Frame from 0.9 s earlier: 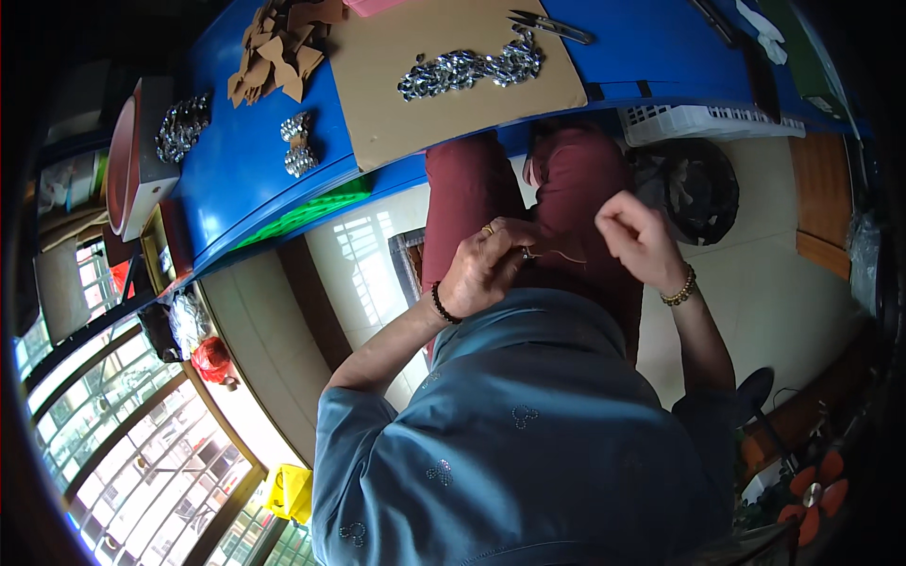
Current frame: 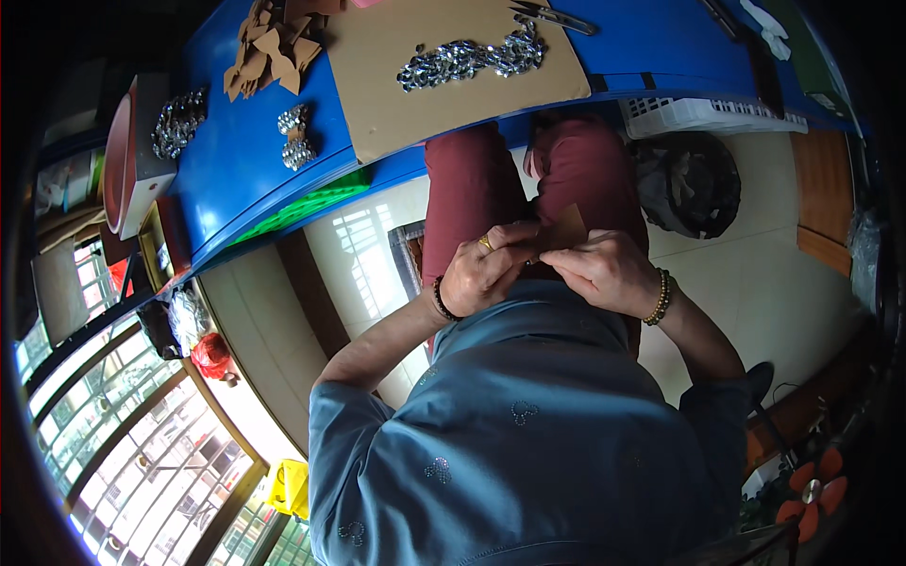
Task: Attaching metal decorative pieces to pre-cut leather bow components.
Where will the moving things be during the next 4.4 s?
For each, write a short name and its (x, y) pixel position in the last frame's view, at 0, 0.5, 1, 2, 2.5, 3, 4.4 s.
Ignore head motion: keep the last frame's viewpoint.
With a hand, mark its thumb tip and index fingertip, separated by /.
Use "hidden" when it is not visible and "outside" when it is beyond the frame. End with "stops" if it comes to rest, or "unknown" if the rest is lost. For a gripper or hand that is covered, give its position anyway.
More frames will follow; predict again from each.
brown leather bow piece: (555, 233) (553, 233) (552, 234) (557, 288) (556, 297) (552, 283) (509, 233)
small silver decorative piece: (531, 260) (527, 259) (526, 260) (540, 258) (542, 255) (546, 243) (509, 214)
left hand: (520, 258)/(532, 250) (519, 257)/(527, 248) (518, 258)/(525, 251) (536, 268)/(539, 259) (536, 264)/(539, 254) (543, 251)/(542, 246) (502, 217)/(505, 215)
right hand: (563, 268)/(553, 258) (560, 266)/(547, 257) (556, 263)/(547, 258) (558, 262)/(555, 262) (561, 260)/(557, 260) (570, 227)/(563, 218) (528, 227)/(522, 221)

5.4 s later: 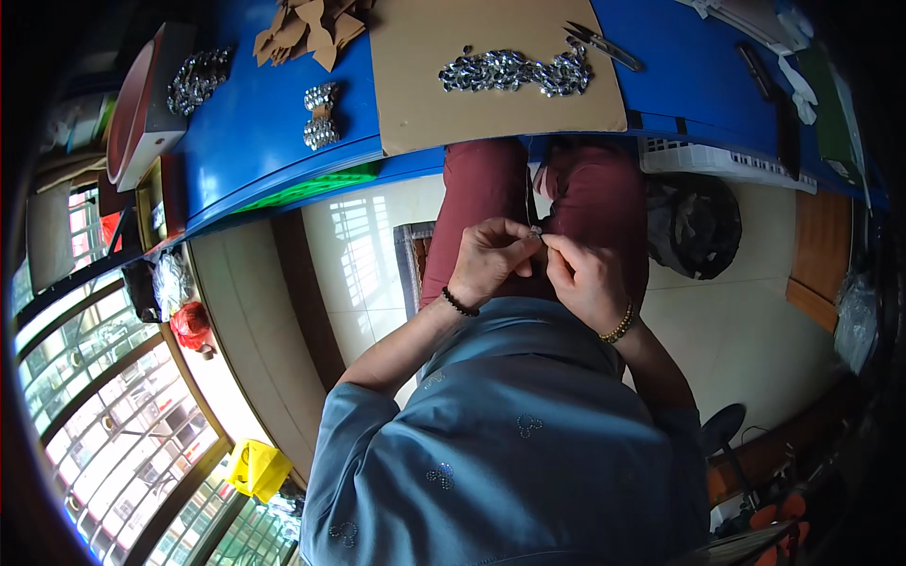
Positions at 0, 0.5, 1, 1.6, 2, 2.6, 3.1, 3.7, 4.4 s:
brown leather bow piece: (538, 255) (539, 254) (535, 256) (536, 250) (545, 259) (519, 254) (487, 240) (449, 254) (508, 296)
small silver decorative piece: (535, 231) (534, 232) (535, 232) (538, 244) (548, 254) (516, 225) (480, 206) (464, 221) hidden
left hand: (532, 240)/(533, 238) (531, 241)/(533, 240) (525, 239)/(524, 233) (525, 241)/(533, 233) (537, 256)/(540, 247) (511, 234)/(512, 226) (477, 213)/(475, 208) (457, 224)/(461, 223) (525, 272)/(526, 262)

